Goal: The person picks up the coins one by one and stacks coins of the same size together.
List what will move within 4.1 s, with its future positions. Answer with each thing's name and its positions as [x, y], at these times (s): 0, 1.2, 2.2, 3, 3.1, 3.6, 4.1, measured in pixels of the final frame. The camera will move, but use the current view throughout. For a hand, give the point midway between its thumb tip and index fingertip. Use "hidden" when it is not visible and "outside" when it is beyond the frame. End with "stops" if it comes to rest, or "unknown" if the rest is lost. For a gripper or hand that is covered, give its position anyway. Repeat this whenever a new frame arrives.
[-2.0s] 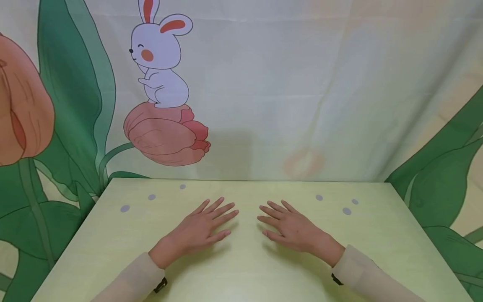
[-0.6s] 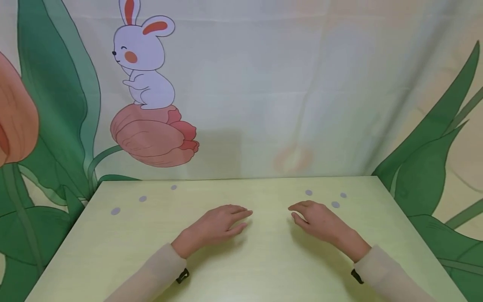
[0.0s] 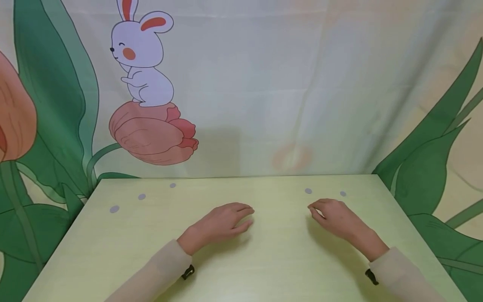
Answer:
left hand: [246, 210] [275, 200] [300, 197] [314, 200] [314, 200] [321, 200] [320, 199]
right hand: [297, 203] [315, 195] [321, 198] stops

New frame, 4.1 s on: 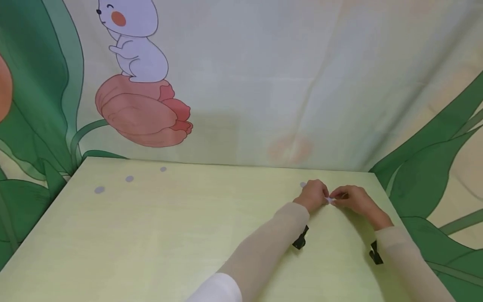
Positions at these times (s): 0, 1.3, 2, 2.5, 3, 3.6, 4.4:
large silver coin: [331, 200] [319, 201] [317, 203] [314, 203] [313, 202] [310, 202] [301, 202]
left hand: [313, 194] [304, 196] [301, 196] [298, 195] [298, 196] [296, 195] [287, 194]
right hand: [316, 194] [307, 196] [304, 197] [302, 196] [302, 196] [299, 196] [291, 196]

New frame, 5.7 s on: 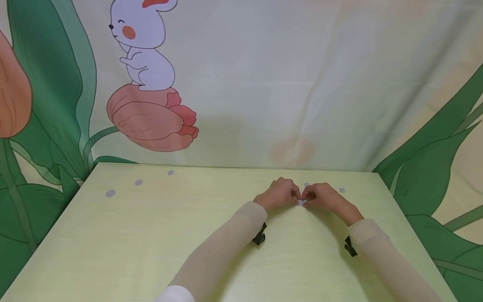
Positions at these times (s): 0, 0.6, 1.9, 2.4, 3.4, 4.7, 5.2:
large silver coin: [301, 202] [297, 203] [290, 200] [285, 200] [279, 203] [262, 203] [260, 203]
left hand: [287, 196] [284, 195] [279, 195] [273, 195] [267, 196] [252, 197] [251, 197]
right hand: [291, 197] [287, 197] [281, 196] [277, 195] [270, 197] [255, 198] [254, 198]

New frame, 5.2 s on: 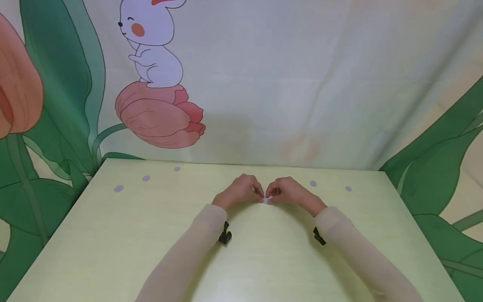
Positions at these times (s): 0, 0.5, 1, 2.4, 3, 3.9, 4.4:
large silver coin: [266, 200] [261, 199] [259, 198] [242, 207] [242, 211] stops
left hand: [256, 194] [253, 193] [250, 192] [235, 199] [234, 203] stops
right hand: [259, 195] [256, 194] [254, 194] [238, 201] [239, 204] stops

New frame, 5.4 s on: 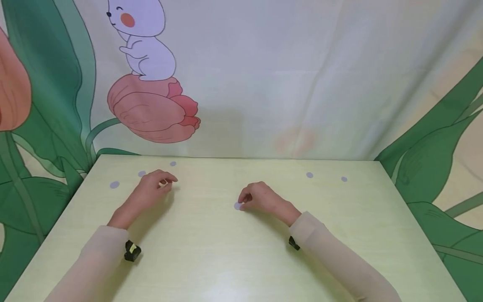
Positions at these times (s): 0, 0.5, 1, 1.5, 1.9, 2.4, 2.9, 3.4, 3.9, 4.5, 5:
left hand: [177, 179] [141, 180] [129, 182] [124, 182] [124, 182] [124, 181] [125, 182] [125, 183] [126, 184] [130, 181] [132, 179]

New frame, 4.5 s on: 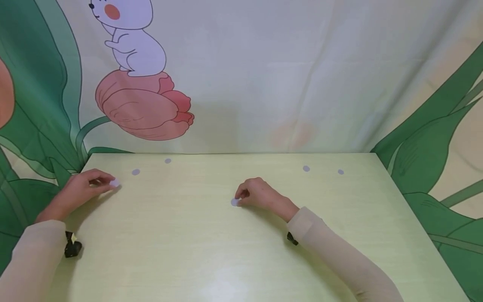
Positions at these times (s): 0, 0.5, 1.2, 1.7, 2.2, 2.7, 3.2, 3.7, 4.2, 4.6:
large silver coin: [115, 184] [116, 180] [132, 179] [141, 181] [149, 184] [155, 186] [158, 187] [164, 188] [168, 187] [170, 187]
left hand: [124, 180] [126, 178] [140, 176] [147, 178] [154, 180] [160, 182] [164, 183] [168, 185] [171, 184] [173, 184]

